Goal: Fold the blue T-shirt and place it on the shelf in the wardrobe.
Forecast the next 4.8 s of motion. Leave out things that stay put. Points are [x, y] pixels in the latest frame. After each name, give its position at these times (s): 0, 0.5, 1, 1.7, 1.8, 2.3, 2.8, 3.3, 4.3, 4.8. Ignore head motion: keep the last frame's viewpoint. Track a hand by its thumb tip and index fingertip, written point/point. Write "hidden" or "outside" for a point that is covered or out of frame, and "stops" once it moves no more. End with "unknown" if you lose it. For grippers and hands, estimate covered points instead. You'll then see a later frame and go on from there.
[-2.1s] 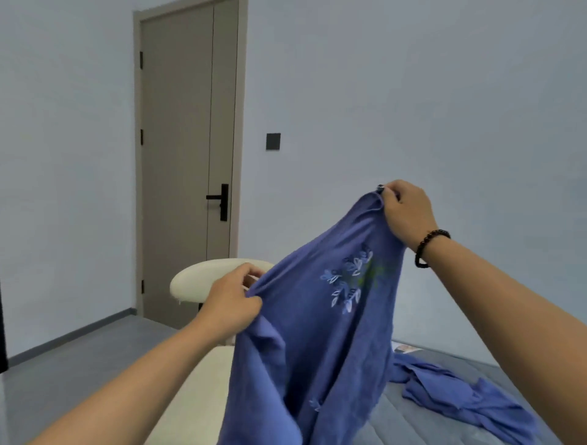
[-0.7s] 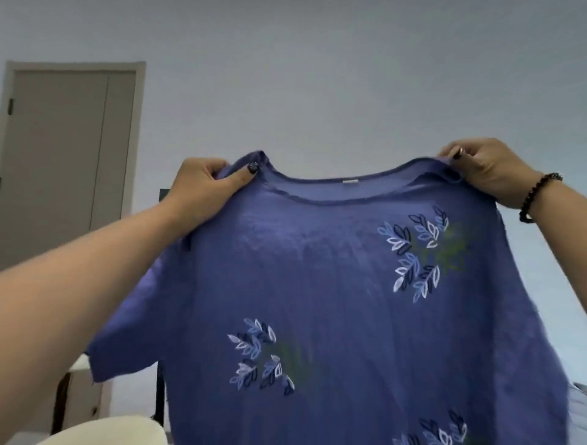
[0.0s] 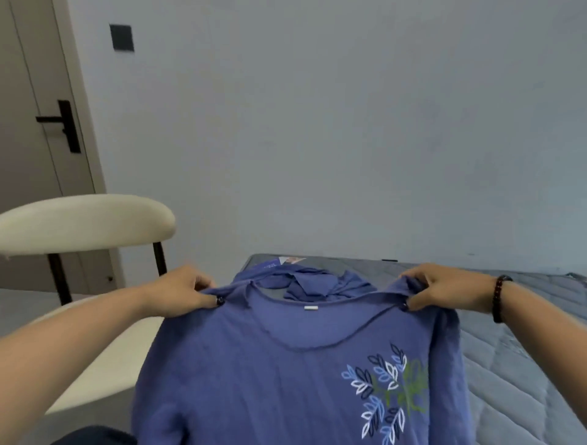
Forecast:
blue T-shirt with leaf embroidery: [307, 385] [296, 324] [294, 328] [287, 349] [285, 350] [290, 372] [290, 374] [284, 362] [264, 344] [263, 345]
left hand: [218, 301]/[204, 310] [237, 259]/[243, 267] [269, 290]/[260, 282] [263, 334]/[263, 318] [258, 353]/[259, 337] outside/[248, 434] outside [203, 399]/[208, 388] [214, 332]/[215, 324] [207, 335]/[212, 327]
right hand: [404, 307]/[405, 303] [357, 247]/[352, 255] [325, 282]/[339, 274] [294, 322]/[314, 304] [290, 336]/[308, 319] [292, 424]/[310, 391] outside [257, 382]/[255, 379] [220, 299]/[226, 295] [224, 301]/[225, 305]

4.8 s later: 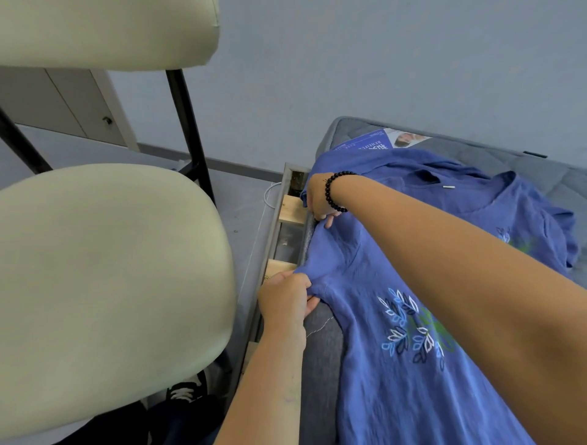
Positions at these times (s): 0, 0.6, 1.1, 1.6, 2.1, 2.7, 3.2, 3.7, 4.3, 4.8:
blue T-shirt with leaf embroidery: [422, 330] [423, 333] [426, 335] [435, 333] [472, 341] [456, 348] [476, 353] [497, 329] [498, 304] [490, 305]
left hand: [305, 287]/[313, 273] [335, 283]/[336, 273] [338, 284]/[351, 262] [307, 265]/[300, 286] [387, 308]/[383, 257] [374, 319]/[380, 301] [438, 292]/[439, 266] [523, 253]/[526, 236] [557, 234]/[550, 234] [519, 240]/[521, 238]
right hand: [318, 213]/[319, 218] [308, 231]/[304, 229] [312, 231]/[343, 229] [317, 186]/[328, 184] [433, 213]/[442, 218] [410, 233]/[418, 214] [559, 269]/[554, 258] [561, 273]/[563, 280] outside [537, 284]/[528, 275]

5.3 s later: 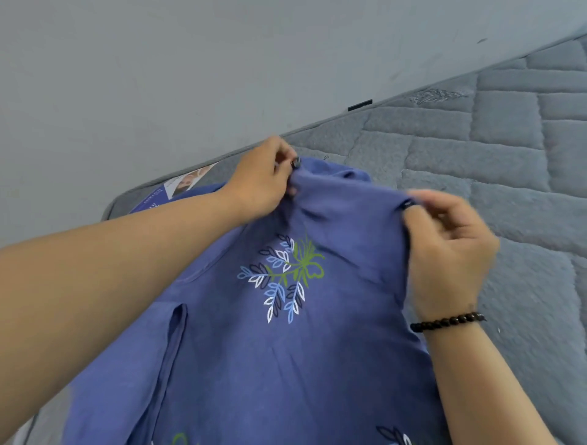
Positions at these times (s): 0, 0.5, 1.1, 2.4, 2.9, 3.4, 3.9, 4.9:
blue T-shirt with leaf embroidery: [275, 358] [292, 356] [310, 357] [277, 381] [275, 396] [244, 402] [245, 401] outside
left hand: [287, 157]/[295, 159] [345, 217]/[351, 192] [375, 196]/[369, 194] [231, 268]/[282, 242] [222, 275]/[251, 267] [154, 296]/[134, 261] [124, 279]/[109, 256] outside/[87, 406]
right hand: [405, 208]/[406, 194] [406, 240]/[421, 220] [440, 213]/[446, 222] [325, 277]/[336, 278] [325, 300]/[306, 298] [294, 279]/[299, 254] [297, 226]/[294, 209] [347, 305]/[332, 307]

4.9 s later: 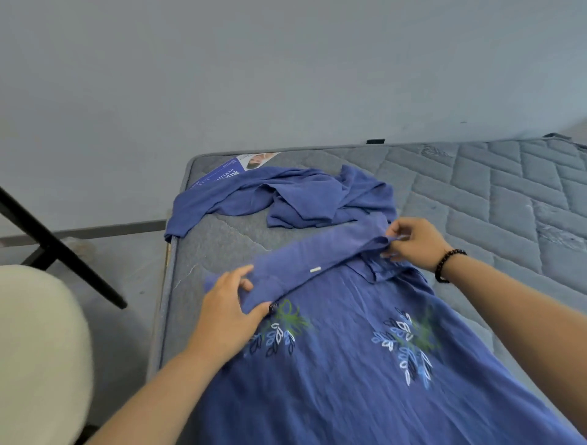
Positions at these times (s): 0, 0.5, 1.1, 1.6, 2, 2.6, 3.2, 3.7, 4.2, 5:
blue T-shirt with leaf embroidery: [344, 344] [379, 436] outside outside outside outside [346, 442] [368, 442] outside outside
left hand: [271, 303]/[255, 267] outside outside outside outside/[286, 428] [298, 438]/[255, 377] outside outside outside outside
right hand: [393, 247]/[390, 243] [499, 401]/[494, 407] outside outside [514, 397]/[505, 363] [408, 329]/[408, 294] [445, 328]/[430, 302] [422, 317]/[408, 284] [431, 314]/[450, 305] [230, 357]/[228, 362]

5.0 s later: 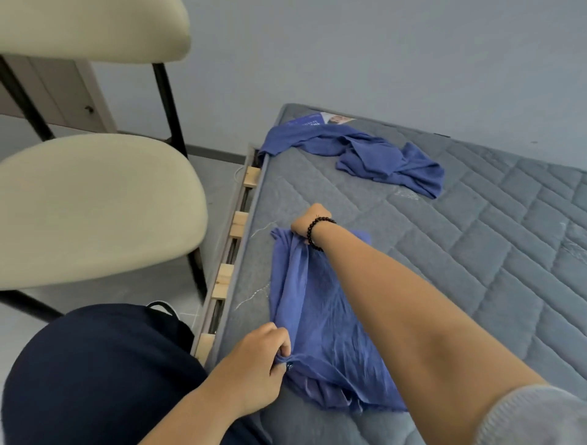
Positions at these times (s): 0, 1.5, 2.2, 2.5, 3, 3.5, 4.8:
blue T-shirt with leaf embroidery: [326, 326] [339, 305] [325, 259] [326, 260] [312, 263] [164, 243] hidden
left hand: [283, 357]/[286, 357] [297, 329]/[298, 323] [297, 253]/[269, 255] [303, 248]/[293, 255] [277, 251]/[281, 245] [90, 232]/[93, 218] unknown
right hand: [300, 228]/[303, 226] [413, 333]/[408, 326] [367, 257]/[382, 253] [351, 253]/[362, 269] [344, 252]/[349, 269] [222, 211]/[231, 233] unknown

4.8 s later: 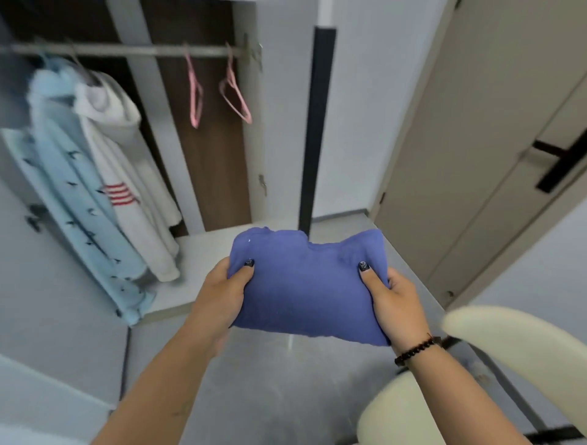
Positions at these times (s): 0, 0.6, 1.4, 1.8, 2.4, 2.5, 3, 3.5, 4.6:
blue T-shirt with leaf embroidery: [309, 286] [186, 127] outside outside outside outside outside outside outside
left hand: [250, 260]/[258, 253] [134, 112]/[143, 109] outside outside outside outside outside outside [214, 108]/[233, 113]
right hand: [363, 266]/[370, 290] [242, 119]/[236, 126] outside outside outside outside outside outside [246, 132]/[252, 106]

